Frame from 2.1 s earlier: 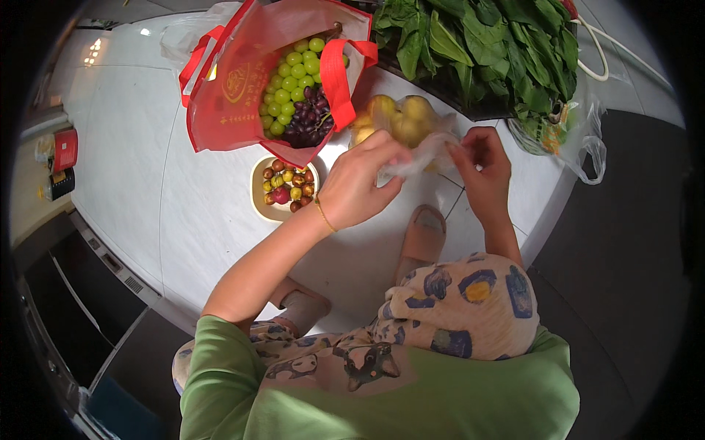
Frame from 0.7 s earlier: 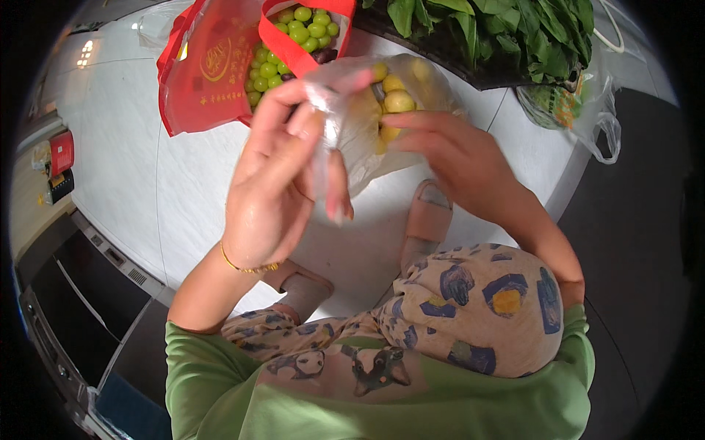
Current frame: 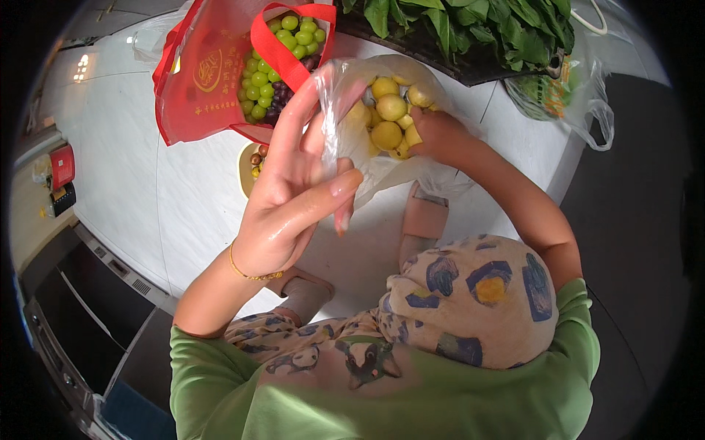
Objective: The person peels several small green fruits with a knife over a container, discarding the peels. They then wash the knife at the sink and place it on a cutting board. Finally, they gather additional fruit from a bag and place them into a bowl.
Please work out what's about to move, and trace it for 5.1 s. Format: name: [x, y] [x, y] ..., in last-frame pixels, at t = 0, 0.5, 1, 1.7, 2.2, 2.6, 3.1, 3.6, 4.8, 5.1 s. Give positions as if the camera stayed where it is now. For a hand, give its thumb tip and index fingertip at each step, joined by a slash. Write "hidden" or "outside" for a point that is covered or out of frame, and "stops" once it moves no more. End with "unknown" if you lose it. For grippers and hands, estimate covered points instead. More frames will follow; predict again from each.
clear plastic bag of pears: [391, 121] [404, 120] [410, 124] [414, 108] [396, 108] [399, 111] [397, 112] [411, 102] [453, 23] [453, 23]
yellow pear with long stem: hidden hidden hidden [350, 209] [325, 208] [319, 248] [306, 220] [294, 194] [252, 133] [242, 137]
yellow pear: hidden hidden hidden [392, 200] [391, 202] [364, 211] [331, 169] [317, 153] [268, 93] [272, 85]
yellow pear: hidden hidden hidden hidden hidden hidden [435, 104] hidden [294, 70] [303, 65]
left hand: [345, 179]/[323, 74] [351, 184]/[331, 73] [343, 168]/[329, 77] [323, 149]/[396, 165] [286, 140]/[401, 166] [335, 211]/[389, 185] [298, 148]/[349, 168] [304, 139]/[331, 151] [266, 80]/[279, 107] [254, 107]/[247, 110]
right hand: [417, 151]/[413, 120] [416, 121]/[412, 104] [434, 81]/[422, 83] [411, 173]/[392, 128] [413, 98]/[412, 83] [422, 104]/[418, 93] [434, 123]/[431, 95] [432, 99]/[428, 77] [290, 72]/[299, 69] [341, 70]/[354, 70]

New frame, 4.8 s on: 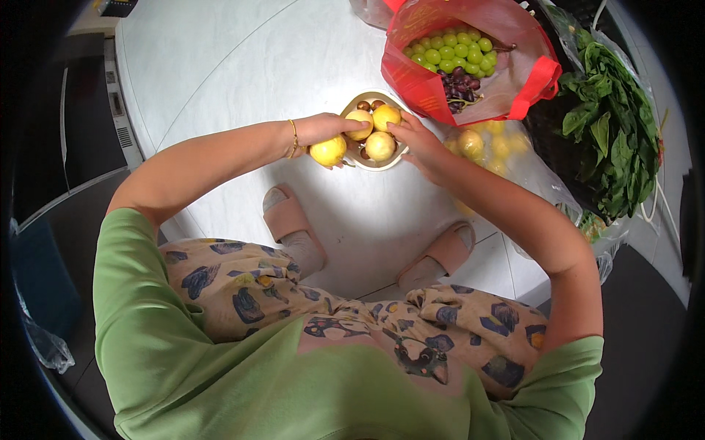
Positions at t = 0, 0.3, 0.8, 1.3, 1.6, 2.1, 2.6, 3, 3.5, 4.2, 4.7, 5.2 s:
cream bowl of fruit: [372, 131] [372, 131] [410, 108] [448, 10] hidden hidden hidden hidden hidden hidden hidden hidden
yellow pear with long stem: [327, 150] [311, 135] [321, 101] hidden hidden hidden hidden hidden hidden hidden hidden hidden
yellow pear: [358, 123] [363, 114] [393, 97] [439, 1] hidden hidden hidden hidden hidden hidden hidden hidden
yellow pear: [387, 117] [394, 115] [424, 108] [494, 53] hidden hidden hidden hidden hidden hidden hidden hidden
pale yellow pear: [380, 145] [386, 142] [412, 135] [473, 97] hidden hidden hidden hidden hidden hidden hidden hidden
left hand: [370, 125]/[358, 142] [338, 121]/[328, 114] [356, 96]/[353, 111] unknown
right hand: [387, 126]/[391, 119] [418, 146]/[424, 147] [432, 131]/[423, 122] [512, 77]/[488, 65] unknown

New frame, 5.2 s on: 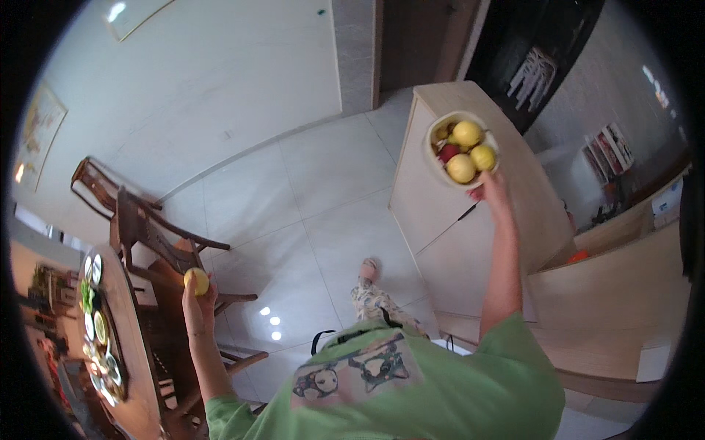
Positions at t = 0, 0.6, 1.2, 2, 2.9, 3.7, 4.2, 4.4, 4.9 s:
cream bowl of fruit: [462, 150] [545, 123] [545, 123] [545, 123] hidden hidden hidden hidden hidden
yellow pear with long stem: [196, 282] [379, 218] hidden hidden hidden hidden hidden hidden hidden
yellow pear: [467, 134] [556, 196] [556, 196] hidden hidden hidden hidden hidden hidden
yellow pear: [483, 157] [566, 228] [566, 228] hidden hidden hidden hidden hidden hidden
pale yellow pear: [460, 168] [543, 234] [543, 234] hidden hidden hidden hidden hidden hidden
left hand: [190, 277]/[197, 274] [370, 204]/[394, 203] unknown
right hand: [480, 168]/[473, 171] [570, 259]/[565, 258] unknown

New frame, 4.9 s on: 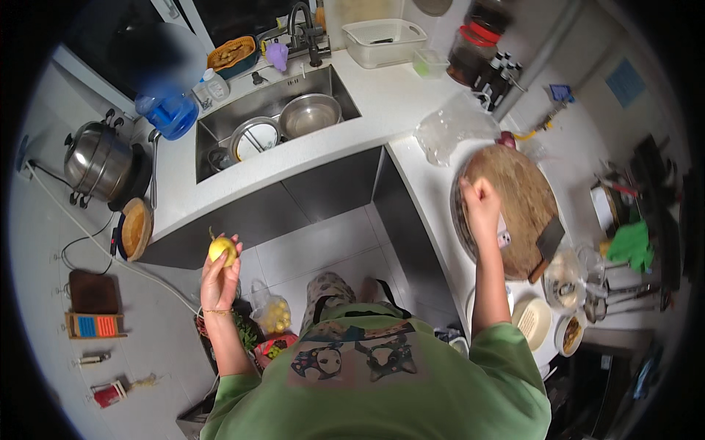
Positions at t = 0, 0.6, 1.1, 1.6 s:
yellow pear with long stem: [222, 251] [257, 126] [266, 101] [265, 103]
black-handled knife: [381, 41] [381, 41] [359, 56] [271, 107]
left hand: [222, 253]/[226, 236] [252, 124]/[261, 121] [267, 104]/[270, 95] [258, 107]/[272, 98]
right hand: [462, 182]/[477, 202] [380, 65]/[384, 62] [366, 57]/[371, 56] [282, 116]/[290, 121]

